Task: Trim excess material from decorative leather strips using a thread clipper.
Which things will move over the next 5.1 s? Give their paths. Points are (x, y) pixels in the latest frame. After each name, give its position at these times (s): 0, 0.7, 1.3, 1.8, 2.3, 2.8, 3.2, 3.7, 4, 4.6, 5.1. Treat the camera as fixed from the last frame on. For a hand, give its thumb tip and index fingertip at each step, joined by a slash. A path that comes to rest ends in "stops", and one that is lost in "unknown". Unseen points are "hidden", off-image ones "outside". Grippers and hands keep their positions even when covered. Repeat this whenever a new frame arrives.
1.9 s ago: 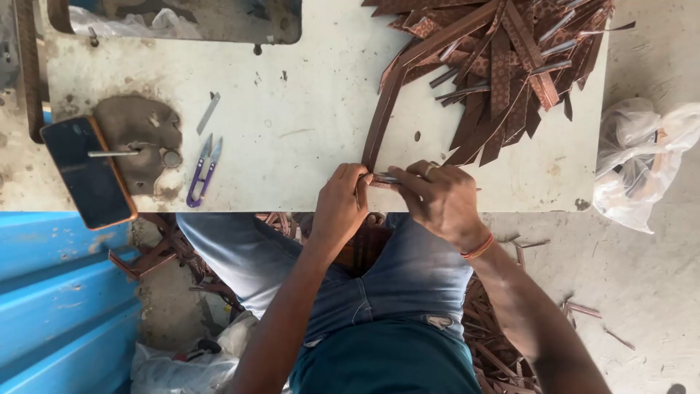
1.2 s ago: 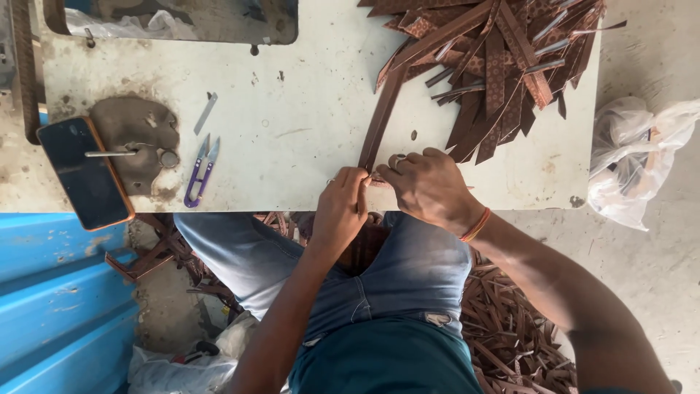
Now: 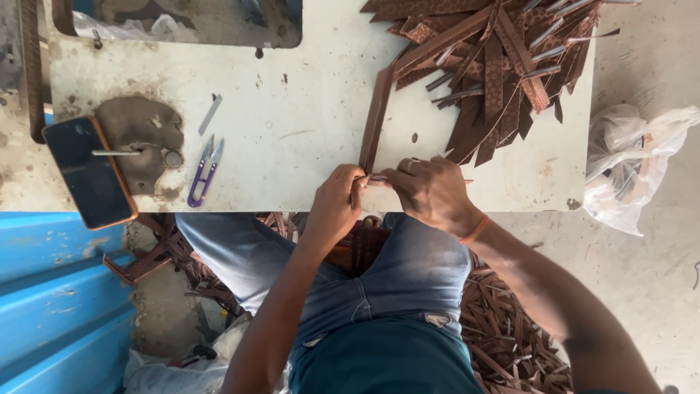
dark green thread clipper: (382, 177) (378, 179) (379, 178) (392, 179) (391, 183) (370, 177) (380, 181) (395, 185) (375, 197) (532, 44) (544, 45)
brown V-shaped leather strip: (369, 151) (372, 152) (368, 150) (371, 151) (369, 153) (365, 153) (365, 154) (367, 153) (349, 177) (259, 267) hidden
left hand: (361, 179)/(361, 177) (363, 183)/(362, 182) (363, 181)/(358, 178) (359, 181)/(356, 178) (354, 183)/(351, 182) (348, 185)/(348, 180) (346, 184)/(347, 182) (343, 187)/(345, 188) (336, 237)/(336, 240) (343, 226)/(341, 224) (258, 248)/(260, 237)
right hand: (388, 179)/(383, 175) (386, 177)/(380, 172) (380, 182)/(381, 170) (383, 179)/(393, 173) (385, 187)/(387, 173) (374, 180)/(373, 173) (377, 183)/(377, 175) (381, 187)/(391, 168) (373, 197)/(371, 188) (517, 49)/(544, 34) (535, 62)/(550, 52)

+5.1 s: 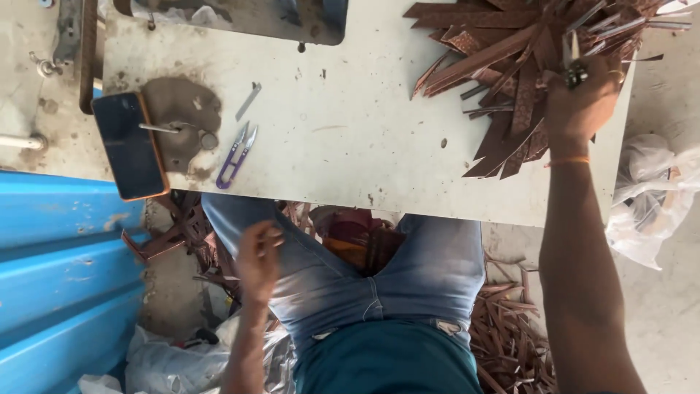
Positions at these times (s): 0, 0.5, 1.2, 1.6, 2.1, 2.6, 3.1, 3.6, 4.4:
dark green thread clipper: (574, 63) (445, 154) (422, 169) (472, 142) (418, 186) (414, 189) (409, 184) (398, 175) (393, 172)
brown V-shaped leather strip: hidden (406, 160) (369, 155) (355, 148) (380, 151) (380, 152) (383, 150) stops
left hand: (274, 234)/(278, 224) (391, 168)/(395, 156) (358, 174)/(355, 158) (367, 173)/(357, 171) (361, 158)/(377, 163) (391, 174)/(371, 172) (378, 166)/(376, 170) (381, 171)/(378, 170) (377, 174)/(376, 172)
right hand: (564, 79)/(579, 71) (435, 145)/(437, 148) (422, 174)/(413, 153) (473, 141)/(467, 131) (407, 187)/(413, 176) (413, 189)/(416, 180) (401, 186)/(411, 166) (404, 175)/(401, 169) (397, 172)/(399, 166)

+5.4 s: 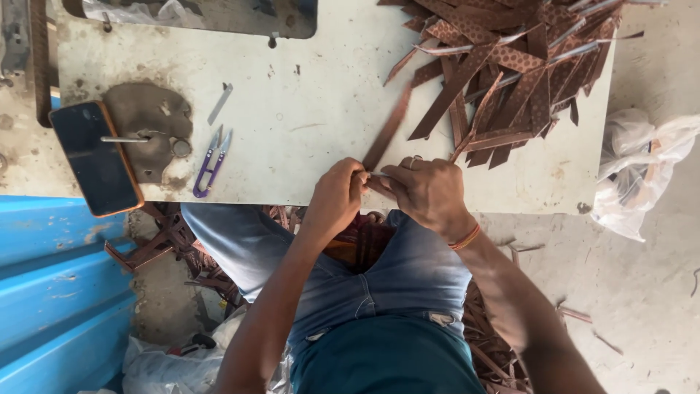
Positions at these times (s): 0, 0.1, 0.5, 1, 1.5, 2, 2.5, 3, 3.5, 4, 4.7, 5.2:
dark green thread clipper: (380, 174) (396, 169) (395, 176) (389, 190) (397, 176) (376, 176) (379, 172) (375, 172) (391, 185) (390, 183) (382, 178) (372, 180)
left hand: (362, 173)/(361, 173) (360, 172)/(360, 173) (359, 179)/(356, 180) (347, 171)/(357, 176) (360, 173)/(357, 176) (360, 171)/(357, 174) (361, 174)/(357, 176) (362, 175)/(358, 174) (362, 184)/(364, 184) (357, 182)/(354, 179) stops
right hand: (384, 177)/(387, 175) (394, 171)/(396, 168) (389, 178)/(393, 175) (376, 186)/(380, 169) (389, 182)/(395, 158) (386, 176)/(380, 172) (387, 174)/(382, 166) (381, 168)/(378, 171) (385, 182)/(391, 184) (386, 184)/(394, 169) (379, 183)/(382, 174) (381, 188)/(378, 172)

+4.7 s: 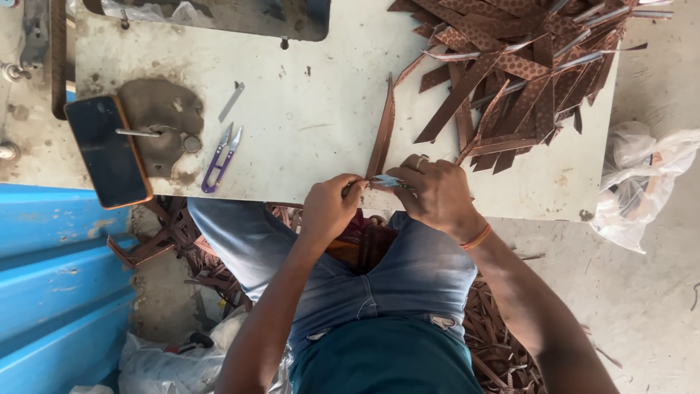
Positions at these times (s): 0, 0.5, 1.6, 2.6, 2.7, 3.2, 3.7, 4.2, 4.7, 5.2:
dark green thread clipper: (389, 182) (379, 184) (257, 293) (441, 195) (441, 194) (399, 188) (399, 187) (416, 186) (405, 183) (394, 179)
brown V-shaped leather strip: (376, 162) (374, 162) (222, 274) hidden hidden hidden hidden hidden hidden hidden
brown V-shaped leather strip: hidden hidden hidden (408, 178) (405, 175) (380, 159) (380, 155) (384, 158) stops
left hand: (363, 183)/(361, 181) (364, 182)/(360, 179) (339, 230)/(346, 226) (394, 193)/(395, 179) (389, 191)/(390, 181) (366, 189)/(374, 178) (382, 194)/(375, 172) (380, 176)/(379, 176) (379, 177)/(377, 177) (380, 182)/(378, 177)
right hand: (386, 187)/(390, 178) (388, 192)/(385, 176) (274, 291)/(255, 269) (427, 196)/(435, 181) (426, 196)/(435, 175) (393, 186)/(396, 178) (388, 176)/(393, 168) (413, 180)/(415, 169) (407, 187)/(409, 174) (401, 179)/(397, 173)

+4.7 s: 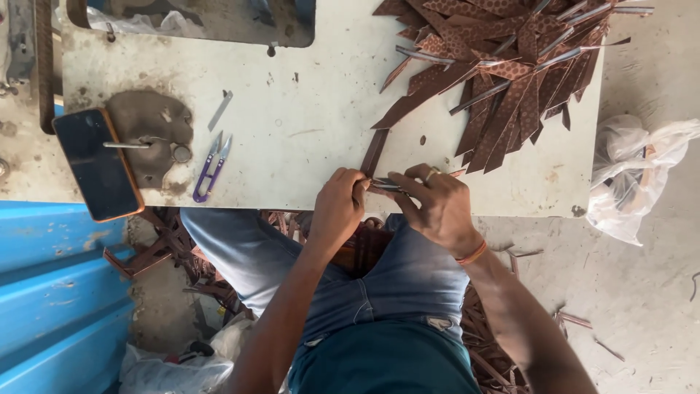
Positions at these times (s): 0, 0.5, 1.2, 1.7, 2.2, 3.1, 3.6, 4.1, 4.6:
right hand: (393, 190)/(394, 177) (387, 183)/(383, 176) (395, 184)/(385, 177) (394, 186)/(392, 180) (393, 183)/(382, 173) (391, 187)/(398, 180) (391, 190)/(388, 183) (383, 191)/(381, 184) (386, 185)/(383, 180)

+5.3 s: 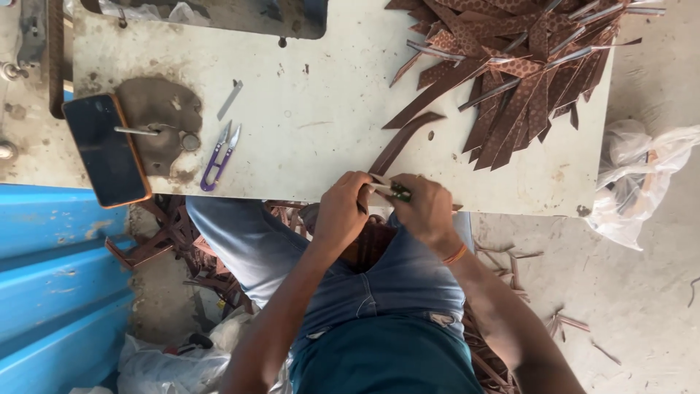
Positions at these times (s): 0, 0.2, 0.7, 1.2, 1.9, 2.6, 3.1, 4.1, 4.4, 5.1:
dark green thread clipper: (395, 190) (401, 187) (392, 190) (393, 182) (348, 248) (486, 93) (403, 193) (403, 178) (409, 166) (405, 186)
brown V-shaped leather strip: (380, 165) (381, 166) (381, 170) (380, 169) (333, 194) hidden hidden hidden hidden hidden
brown V-shaped leather strip: hidden hidden hidden (441, 91) (441, 91) (451, 102) (387, 185) (365, 153) (383, 152) (376, 155)
left hand: (370, 187)/(368, 184) (357, 185)/(356, 186) (364, 186)/(364, 182) (363, 184)/(360, 185) (330, 238)/(331, 232) (352, 222)/(347, 215) (402, 212)/(387, 155) (368, 167)/(363, 152) (378, 180)/(365, 157) (372, 173)/(369, 174)
right hand: (391, 190)/(394, 182) (403, 192)/(402, 184) (392, 197)/(395, 184) (396, 184)/(396, 184) (345, 256)/(346, 239) (453, 91)/(463, 89) (392, 203)/(381, 203) (387, 181)/(391, 160) (397, 168)/(401, 159) (398, 188)/(405, 167)

